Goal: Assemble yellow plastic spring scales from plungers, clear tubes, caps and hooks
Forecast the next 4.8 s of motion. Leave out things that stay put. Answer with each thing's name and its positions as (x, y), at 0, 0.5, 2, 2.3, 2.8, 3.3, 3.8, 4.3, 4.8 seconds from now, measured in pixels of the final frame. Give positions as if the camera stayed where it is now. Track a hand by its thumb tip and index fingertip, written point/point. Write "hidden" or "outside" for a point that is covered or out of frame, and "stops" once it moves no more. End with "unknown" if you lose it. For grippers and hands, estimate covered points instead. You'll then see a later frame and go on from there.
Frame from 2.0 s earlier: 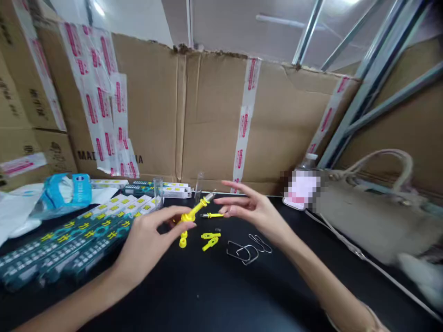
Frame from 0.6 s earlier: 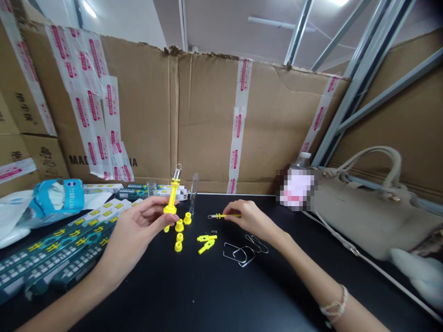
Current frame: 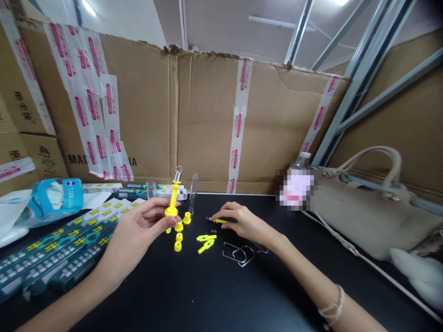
yellow plunger with collar and metal tip: (174, 200) (172, 199) (171, 209) (165, 204) (175, 218) (182, 228) (172, 218) (181, 229) (166, 215)
round yellow cap: (178, 246) (178, 246) (182, 253) (181, 254) (193, 233) (200, 223) (186, 255) stops
left hand: (181, 213)/(175, 205) (180, 213)/(173, 202) (177, 211)/(173, 201) (173, 206)/(166, 194) (184, 218)/(177, 208) (190, 230)/(184, 220) (179, 214)/(171, 206) (188, 225)/(182, 220) (173, 211)/(168, 206)
right hand: (222, 225)/(211, 220) (231, 208)/(224, 206) (186, 259)/(178, 257) (185, 257)/(174, 257) (195, 234)/(190, 224) (200, 226)/(197, 218) (188, 263)/(176, 244) (239, 210)/(235, 211) (239, 213)/(226, 213)

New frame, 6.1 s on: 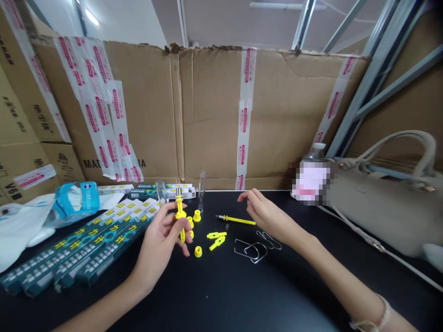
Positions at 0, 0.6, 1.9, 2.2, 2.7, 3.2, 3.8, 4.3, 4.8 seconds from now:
yellow plunger with collar and metal tip: (181, 215) (185, 214) (189, 218) (191, 222) (190, 223) (190, 224) (187, 225) (196, 231) (197, 233)
metal wire hanging loop: (263, 239) (264, 239) (209, 234) (203, 235) (200, 245) (199, 249) (199, 244) hidden hidden
left hand: (190, 216)/(183, 207) (195, 219)/(188, 206) (196, 220)/(187, 213) (200, 222)/(189, 216) (199, 221)/(189, 215) (200, 223)/(189, 218) (197, 223)/(194, 224) (204, 232)/(200, 235) (201, 233)/(203, 243)
right hand: (250, 206)/(240, 203) (265, 236)/(266, 228) (214, 231)/(207, 234) (209, 238)/(203, 240) (202, 251)/(201, 253) (202, 255)/(203, 259) (208, 241)/(200, 243) (208, 257)/(199, 252) (207, 270)/(212, 277)

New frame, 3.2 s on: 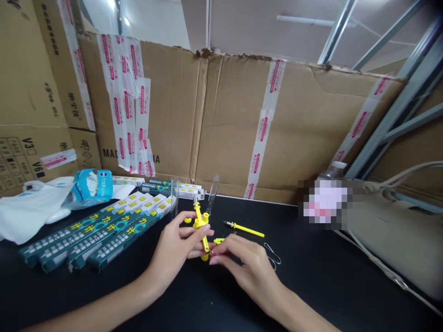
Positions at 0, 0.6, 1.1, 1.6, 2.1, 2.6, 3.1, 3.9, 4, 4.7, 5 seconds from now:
yellow plunger with collar and metal tip: (201, 225) (199, 225) (206, 232) (207, 235) (206, 236) (207, 238) (208, 236) (199, 227) (198, 225) (206, 232) (195, 235)
metal wire hanging loop: (210, 252) (210, 246) hidden hidden hidden hidden hidden hidden hidden (216, 268) (202, 273)
left hand: (213, 225)/(199, 218) (211, 225)/(205, 226) (215, 235)/(209, 237) (212, 235)/(212, 246) (209, 241)/(214, 246) (210, 242)/(212, 240) (211, 241)/(212, 246) (204, 221)/(206, 235) (205, 220)/(207, 227) (206, 226)/(213, 226) (199, 211)/(204, 229)
right hand: (212, 258)/(212, 263) (218, 245)/(210, 245) (218, 261)/(207, 255) (215, 274)/(218, 282) (215, 273)/(219, 279) (217, 273)/(219, 279) (216, 273)/(217, 280) (221, 243)/(215, 246) (221, 242)/(222, 255) (197, 269)/(195, 280) (200, 295)/(208, 287)

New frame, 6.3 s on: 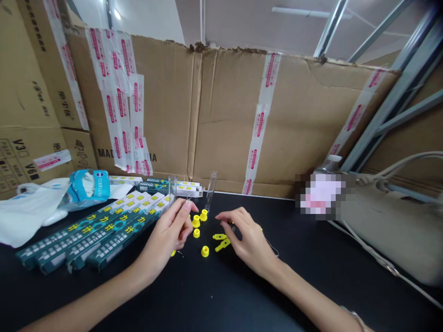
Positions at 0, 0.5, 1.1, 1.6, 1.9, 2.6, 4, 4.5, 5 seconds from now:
yellow plunger with collar and metal tip: (178, 238) (177, 245) (183, 237) (188, 231) (182, 221) (185, 223) (190, 226) (190, 225) (196, 232)
flat yellow plastic tab: (221, 237) (221, 237) (221, 237) (221, 237) (221, 237) (221, 237) (221, 237) (223, 236) (224, 219)
left hand: (194, 203)/(195, 212) (199, 209)/(199, 221) (193, 208)/(194, 214) (205, 222)/(203, 218) (200, 212)/(195, 211) (199, 218)/(195, 217) (201, 221)/(204, 219) (200, 222)/(200, 222) (207, 232)/(208, 232)
right hand: (225, 223)/(217, 221) (228, 224)/(220, 222) (231, 227)/(216, 224) (260, 217)/(250, 222) (243, 222)/(233, 225) (266, 228)/(268, 230) (230, 228)/(226, 226) (234, 229)/(222, 225) (230, 225)/(224, 220)

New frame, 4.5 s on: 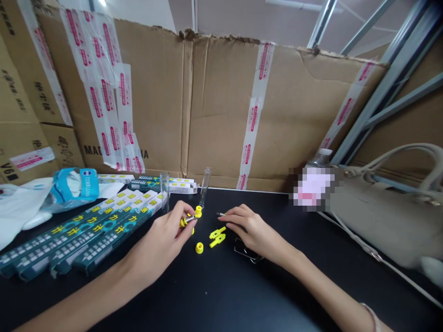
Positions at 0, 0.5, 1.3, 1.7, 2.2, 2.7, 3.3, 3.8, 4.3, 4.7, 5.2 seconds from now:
yellow plunger with collar and metal tip: (183, 223) (189, 229) (182, 237) (182, 238) (173, 234) (173, 232) (174, 231) (169, 230) (173, 231) (174, 235) (172, 236)
flat yellow plastic tab: (217, 232) (218, 215) (217, 222) (217, 225) (216, 228) (217, 229) (217, 230) (214, 226) (216, 226) (221, 223) (228, 237)
left hand: (193, 219)/(193, 219) (200, 229)/(201, 229) (203, 230)/(206, 224) (199, 226)/(205, 223) (200, 231)/(207, 227) (201, 231)/(208, 228) (200, 233)/(208, 229) (196, 235)/(206, 233) (197, 234)/(204, 230) (198, 227)/(205, 228) (200, 233)/(209, 230)
right hand: (228, 225)/(216, 221) (223, 221)/(217, 216) (219, 226)/(215, 228) (217, 226)/(212, 229) (216, 231)/(210, 232) (216, 233)/(211, 234) (216, 235)/(213, 235) (216, 232)/(210, 226) (216, 224)/(213, 236) (222, 231)/(214, 226) (207, 238)/(204, 244)

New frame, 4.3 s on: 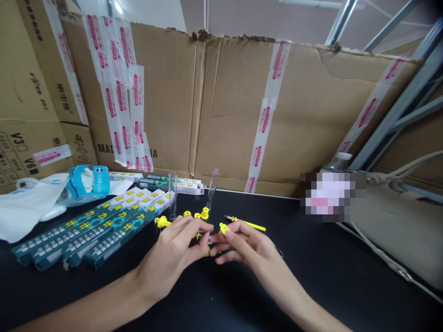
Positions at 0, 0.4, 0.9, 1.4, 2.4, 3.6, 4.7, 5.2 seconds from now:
yellow plunger with collar and metal tip: (181, 231) (182, 236) (180, 237) (184, 238) (190, 240) (176, 247) (172, 246) (173, 244)
flat yellow plastic tab: (226, 230) (231, 226) (238, 241) (241, 240) (234, 248) (223, 233) (220, 241) (217, 244)
left hand: (205, 237)/(212, 233) (206, 229)/(213, 231) (209, 236)/(218, 234) (213, 239)/(223, 236) (208, 233)/(218, 230) (203, 239)/(208, 247) (194, 244)/(201, 252) (197, 246)/(199, 254)
right hand: (226, 228)/(223, 239) (232, 235)/(223, 229) (216, 242)/(212, 248) (224, 237)/(220, 237) (217, 252)/(208, 228) (228, 235)/(218, 239) (222, 243)/(211, 240) (218, 246)/(205, 244)

